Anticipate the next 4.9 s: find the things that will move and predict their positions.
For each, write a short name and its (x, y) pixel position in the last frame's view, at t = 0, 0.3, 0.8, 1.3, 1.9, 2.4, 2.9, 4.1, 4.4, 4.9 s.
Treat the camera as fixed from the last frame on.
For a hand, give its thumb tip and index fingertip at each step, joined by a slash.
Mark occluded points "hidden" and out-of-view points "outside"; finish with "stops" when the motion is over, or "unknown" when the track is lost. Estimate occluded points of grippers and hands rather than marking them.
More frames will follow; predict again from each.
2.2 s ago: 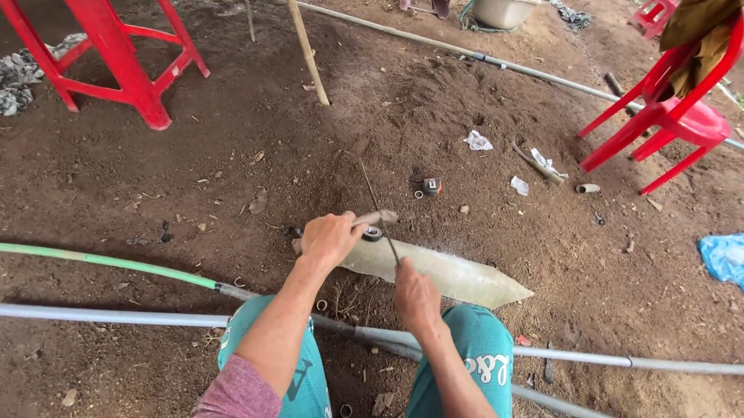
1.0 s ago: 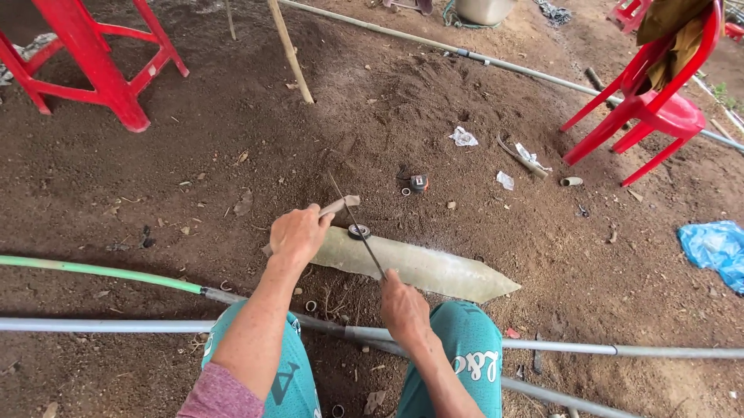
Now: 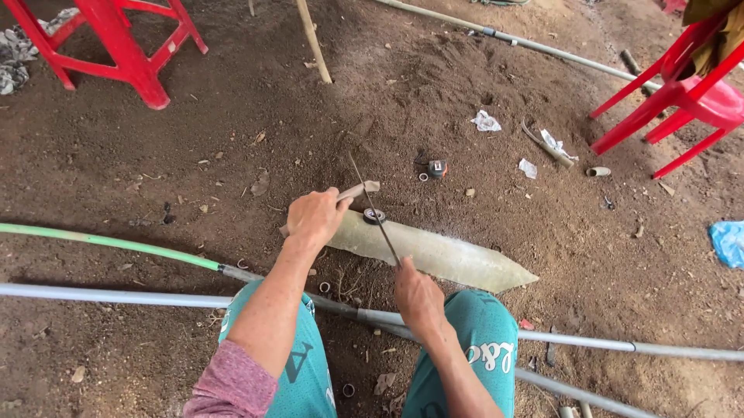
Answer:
short grey plastic pipe: (345, 195) (346, 194) (360, 206) (351, 199) (360, 205) (349, 195) stops
left hand: (340, 200)/(333, 209) (343, 200)/(333, 208) (357, 211)/(347, 217) (346, 202)/(339, 211) (357, 211)/(346, 217) (349, 200)/(335, 208) (357, 202)/(343, 213) (346, 199)/(335, 208) stops
right hand: (403, 270)/(401, 274) (400, 269)/(400, 268) (409, 257)/(406, 263) (403, 266)/(400, 270) (407, 259)/(404, 259) (400, 264)/(404, 274) (407, 255)/(411, 266) (403, 269)/(404, 274) (403, 265)/(406, 272) (407, 261)/(409, 270)

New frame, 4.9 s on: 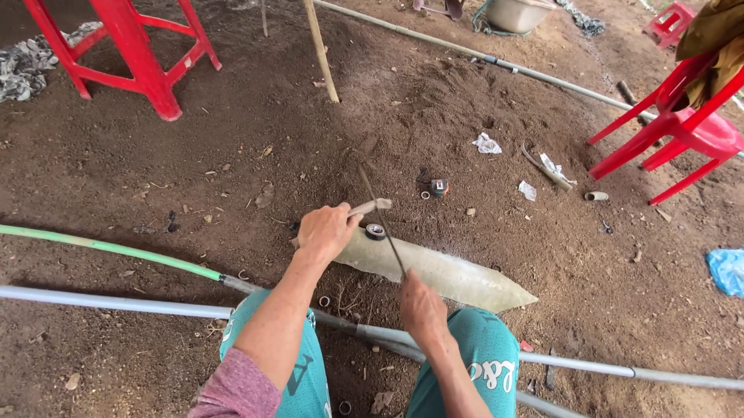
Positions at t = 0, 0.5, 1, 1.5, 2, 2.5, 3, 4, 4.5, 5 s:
short grey plastic pipe: (356, 211) (359, 208) (368, 210) (370, 211) (364, 205) (372, 214) (373, 215) (364, 212) (360, 210) (356, 210)
thin hacksaw blade: (382, 222) (389, 221) (400, 219) (399, 215) (395, 219) (396, 212) (395, 211) (389, 217) (386, 220) (388, 228)
left hand: (356, 214)/(341, 224) (359, 212)/(344, 222) (368, 214)/(355, 220) (371, 215)/(354, 222) (364, 212)/(352, 219) (367, 216)/(359, 224) (369, 221)/(358, 226) (358, 215)/(351, 223) stops
right hand: (408, 277)/(409, 286) (413, 279)/(415, 270) (423, 277)/(405, 289) (421, 274)/(422, 285) (417, 278)/(417, 290) (424, 268)/(422, 280) (418, 265)/(417, 278) (414, 276)/(412, 281) (412, 282)/(410, 288) (413, 289)/(410, 296)

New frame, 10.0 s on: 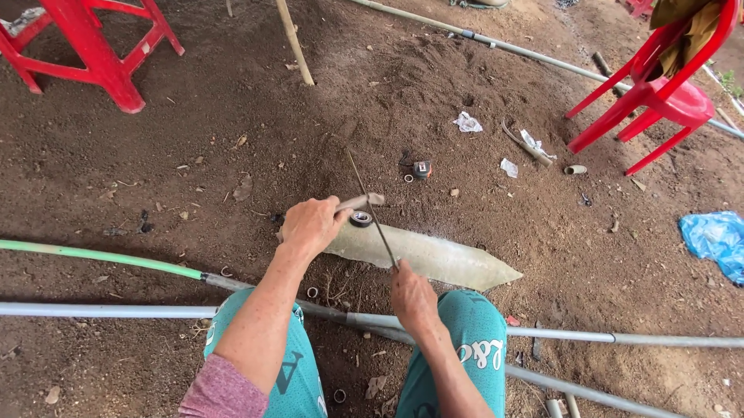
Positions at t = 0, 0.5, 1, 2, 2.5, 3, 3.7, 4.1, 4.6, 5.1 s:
short grey plastic pipe: (346, 206) (339, 201) (343, 204) (335, 199) (342, 201) (346, 205) (344, 207) (343, 206) (330, 197) (335, 199)
left hand: (339, 211)/(333, 217) (335, 208)/(326, 214) (336, 206)/(331, 216) (331, 203)/(324, 212) (336, 204)/(330, 214) (338, 210)/(333, 216) (336, 210)/(330, 219) (336, 210)/(330, 218) (327, 200)/(319, 208) (328, 203)/(322, 211)

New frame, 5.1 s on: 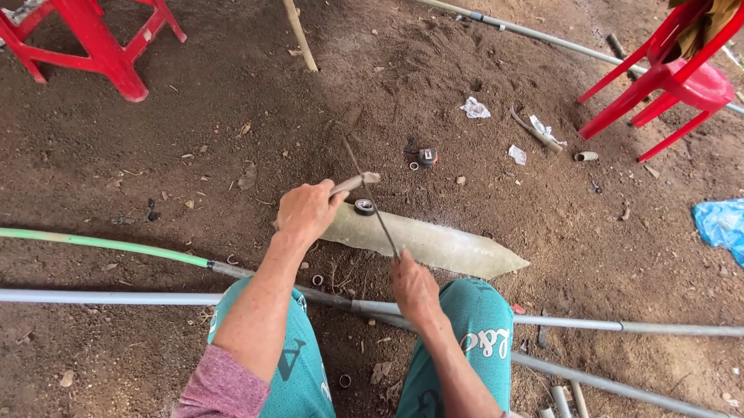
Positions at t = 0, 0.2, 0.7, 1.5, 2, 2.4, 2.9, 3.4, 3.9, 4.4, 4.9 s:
left hand: (334, 191)/(328, 199) (338, 189)/(331, 198) (335, 193)/(327, 200) (344, 198)/(338, 206) (346, 194)/(339, 203) (345, 194)/(338, 203) (341, 195)/(334, 204) (342, 197)/(332, 200) (347, 195)/(335, 200) stops
right hand: (398, 259)/(396, 265) (395, 256)/(395, 261) (393, 264)/(392, 273) (400, 252)/(398, 258) (399, 254)/(397, 259) (399, 255)/(396, 259) (398, 260)/(397, 258) (390, 265)/(389, 257) (399, 257)/(396, 249) (403, 255)/(401, 253) (402, 256)/(399, 259)

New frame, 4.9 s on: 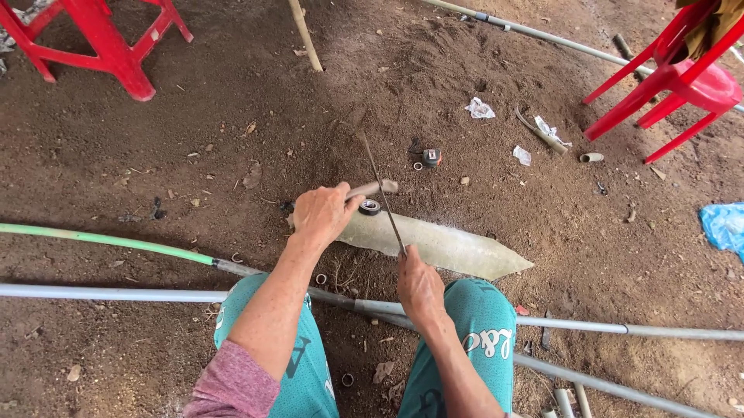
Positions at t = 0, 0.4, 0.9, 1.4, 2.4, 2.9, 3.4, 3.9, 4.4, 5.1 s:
short grey plastic pipe: (357, 192) (349, 186) (343, 184) (350, 190) (350, 188) (354, 193) (345, 188) (356, 195) stops
left hand: (352, 197)/(342, 205) (344, 188)/(337, 198) (341, 187)/(332, 197) (348, 194)/(338, 202) (345, 192)/(337, 198) (350, 197)/(341, 204) (341, 193)/(333, 200) (349, 200)/(342, 207) stops

